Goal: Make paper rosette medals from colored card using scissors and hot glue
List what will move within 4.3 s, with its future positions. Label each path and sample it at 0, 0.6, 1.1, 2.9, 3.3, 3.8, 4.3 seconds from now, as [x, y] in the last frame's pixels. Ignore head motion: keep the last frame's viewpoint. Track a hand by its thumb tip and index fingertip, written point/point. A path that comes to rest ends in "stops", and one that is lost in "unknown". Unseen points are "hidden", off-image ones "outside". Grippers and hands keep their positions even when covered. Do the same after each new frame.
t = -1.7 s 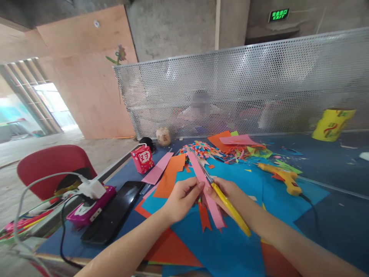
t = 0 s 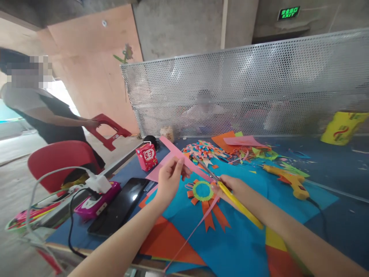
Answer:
left hand: [184, 159]/[186, 169] [186, 159]/[188, 169] [184, 159]/[186, 168] [191, 160]/[187, 163] [193, 163]/[189, 166] stops

